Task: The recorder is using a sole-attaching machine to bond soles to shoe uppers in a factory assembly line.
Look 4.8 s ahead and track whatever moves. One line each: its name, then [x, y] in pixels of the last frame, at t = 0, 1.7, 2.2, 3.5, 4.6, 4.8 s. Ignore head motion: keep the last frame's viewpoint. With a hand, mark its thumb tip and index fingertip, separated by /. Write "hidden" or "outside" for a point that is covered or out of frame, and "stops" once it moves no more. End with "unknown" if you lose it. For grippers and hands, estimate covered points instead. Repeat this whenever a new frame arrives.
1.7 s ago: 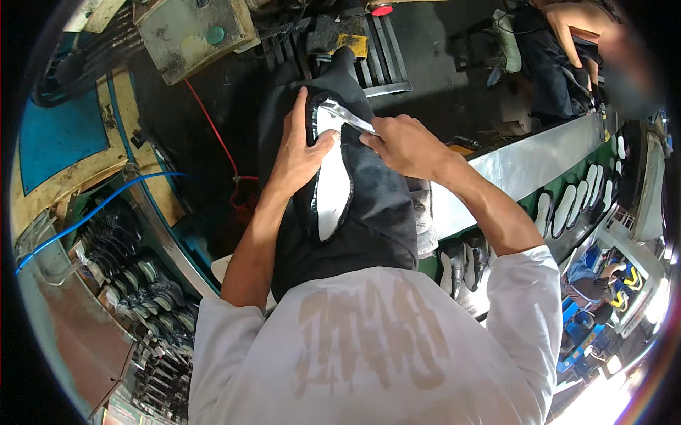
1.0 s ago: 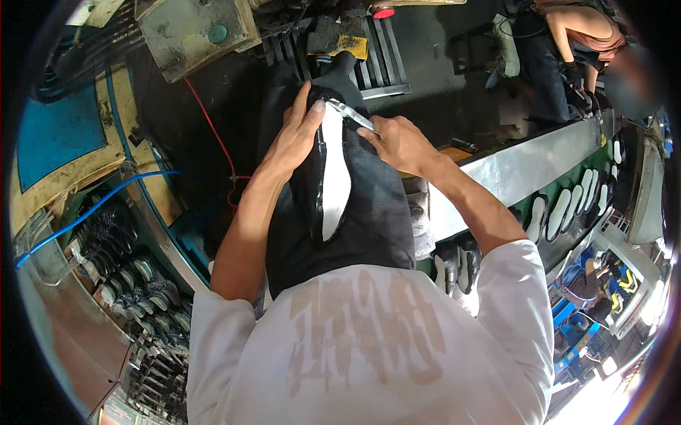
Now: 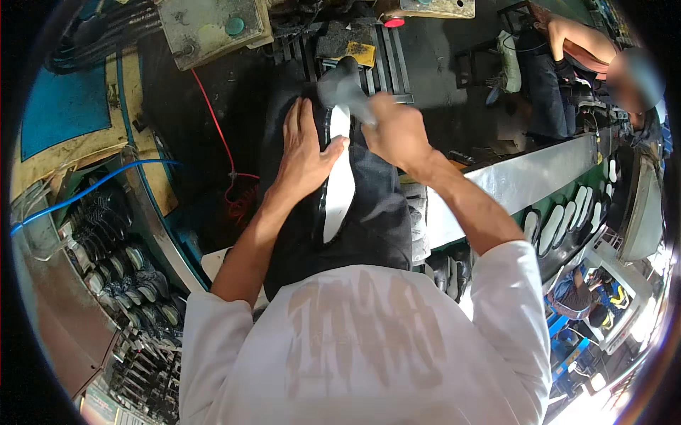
metal lasting pliers: [355, 102] [465, 204] [446, 194] hidden hidden hidden
black shoe with white insole: [337, 175] [416, 195] [414, 193] [447, 179] [242, 336] hidden
left hand: [340, 145]/[304, 105] [412, 200]/[430, 169] [411, 202]/[427, 171] [400, 217]/[429, 163] [243, 335]/[231, 344] [241, 354]/[234, 357]
right hand: [364, 126]/[372, 110] [466, 214]/[441, 226] [447, 210]/[441, 208] [485, 198]/[475, 173] [302, 113]/[298, 111] [290, 127]/[288, 125]

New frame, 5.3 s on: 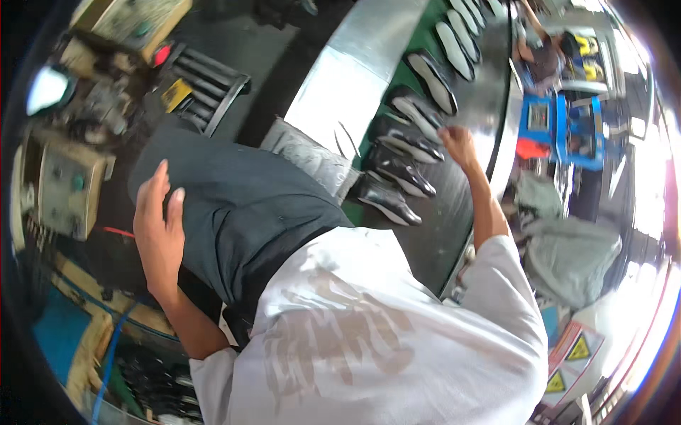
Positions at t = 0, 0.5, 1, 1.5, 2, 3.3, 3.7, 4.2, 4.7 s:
black shoe with white insole: [48, 90] [48, 90] [48, 90] [48, 90] [48, 90] [48, 90] hidden [78, 242] [81, 217]
black shoe with white insole: [387, 202] [370, 190] [321, 128] [241, 166] [242, 174] [223, 135] [113, 39] [71, 57] [62, 64]
left hand: [167, 199]/[154, 174] [274, 171]/[279, 149] [318, 68]/[314, 44] [160, 133]/[156, 121] [159, 162]/[162, 139] [98, 138]/[96, 135] unknown
right hand: [429, 130]/[434, 130] [384, 204]/[405, 179] [340, 134]/[344, 125] [183, 150]/[188, 113] [199, 134]/[195, 125] [249, 180]/[210, 166] [96, 75]/[62, 62] unknown

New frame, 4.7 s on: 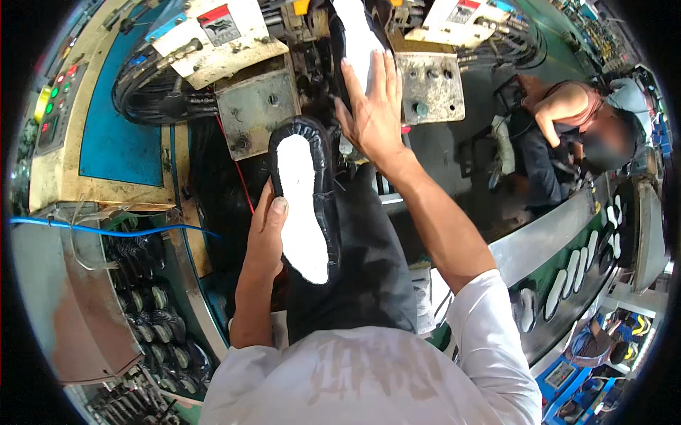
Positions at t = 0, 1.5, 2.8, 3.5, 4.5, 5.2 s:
black shoe with white insole: [304, 202] [287, 265] hidden hidden hidden hidden
black shoe with white insole: hidden hidden hidden [430, 335] [363, 272] [369, 268]
left hand: [279, 194]/[277, 172] [320, 283]/[278, 230] [199, 331]/[187, 324] [411, 279]/[427, 267] [356, 223]/[354, 212] [349, 233]/[358, 214]
right hand: [340, 102]/[345, 63] [330, 180]/[312, 156] [362, 215]/[359, 208] [420, 355]/[443, 353] [360, 253]/[376, 224] [388, 238]/[381, 226]

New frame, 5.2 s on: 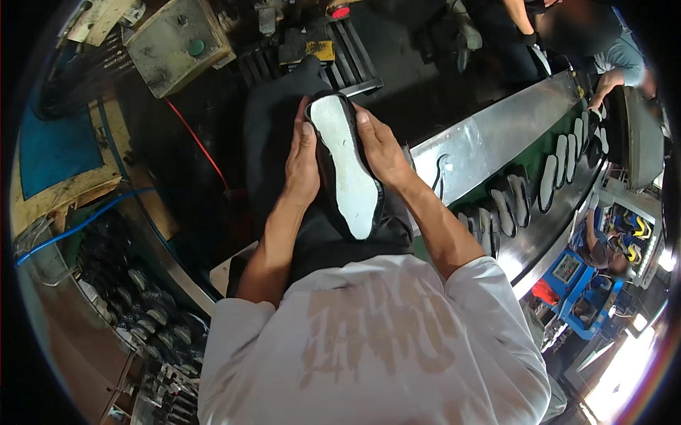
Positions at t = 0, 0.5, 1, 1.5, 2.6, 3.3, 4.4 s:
metal lasting pliers: [439, 175] [439, 175] [439, 175] [439, 175] [439, 175] [439, 175] [435, 108]
black shoe with white insole: hidden hidden outside outside [191, 57] [222, 48] [305, 143]
black shoe with white insole: [345, 165] [342, 132] [367, 109] outside hidden hidden hidden
left hand: [304, 120]/[312, 98] [307, 99]/[289, 94] [307, 93]/[310, 84] outside [198, 109]/[148, 78] [227, 102]/[177, 69] [317, 170]/[280, 131]
right hand: [357, 115]/[346, 106] [348, 207]/[332, 170] [357, 206]/[337, 178] [385, 109]/[378, 64] outside outside [425, 128]/[420, 117]

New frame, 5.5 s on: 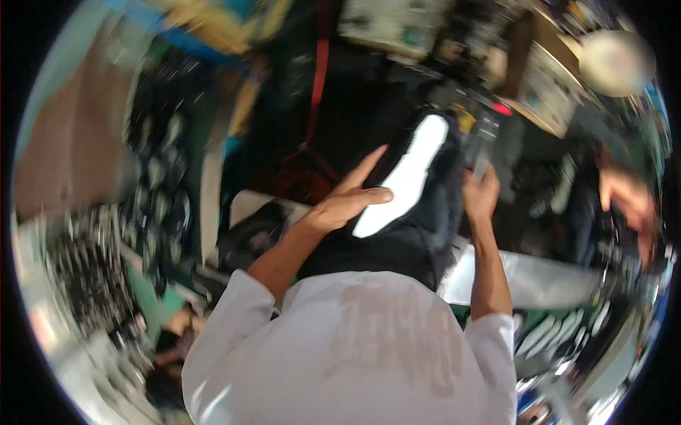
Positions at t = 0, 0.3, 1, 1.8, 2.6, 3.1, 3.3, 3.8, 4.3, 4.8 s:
metal lasting pliers: [483, 151] [455, 149] [469, 145] [482, 284] stops
black shoe with white insole: [408, 175] [221, 212] [236, 290] hidden hidden hidden hidden hidden hidden hidden
black shoe with white insole: hidden hidden hidden [425, 327] [453, 314] [464, 230] [455, 225] [452, 225] [447, 232] [438, 218]
left hand: [391, 197]/[383, 147] [237, 231]/[199, 213] [244, 301]/[222, 300] [498, 234]/[516, 233] [497, 273]/[513, 267] [496, 189]/[504, 171] [473, 175]/[487, 159] [471, 173]/[483, 161] [471, 178]/[481, 169] [445, 182]/[438, 157]
right hand: [467, 173]/[472, 166] [456, 168]/[455, 164] [460, 155]/[460, 151] [438, 337]/[441, 344] [443, 322]/[451, 323] [474, 223]/[493, 217] [486, 194]/[497, 188] [482, 208]/[488, 187] [463, 209]/[482, 190] [468, 192]/[471, 177]

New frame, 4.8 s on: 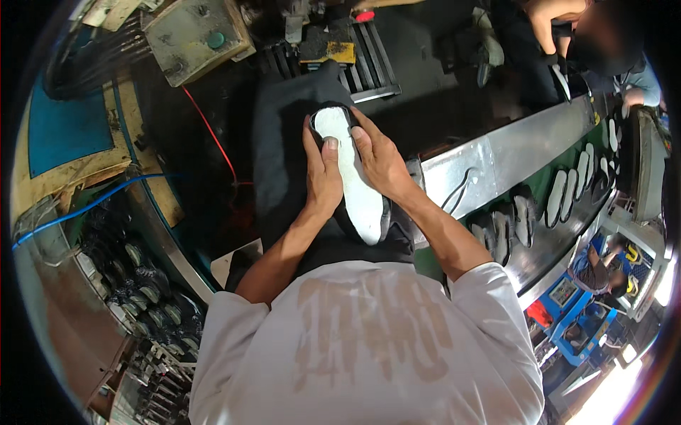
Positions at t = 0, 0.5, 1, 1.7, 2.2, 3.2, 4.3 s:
metal lasting pliers: [459, 189] [459, 189] [459, 189] [459, 189] [459, 189] [459, 189] [341, 108]
black shoe with white insole: outside outside outside [206, 67] [239, 100] [305, 136] [328, 161]
black shoe with white insole: [351, 175] [356, 149] [432, 91] outside outside hidden hidden
left hand: [330, 139]/[313, 118] [317, 101]/[317, 88] outside [169, 80]/[183, 57] [212, 128]/[195, 88] [301, 164]/[254, 130] [325, 126]/[287, 93]
right hand: [355, 133]/[356, 112] [366, 221]/[352, 185] [411, 170]/[417, 128] outside outside outside [353, 122]/[373, 128]

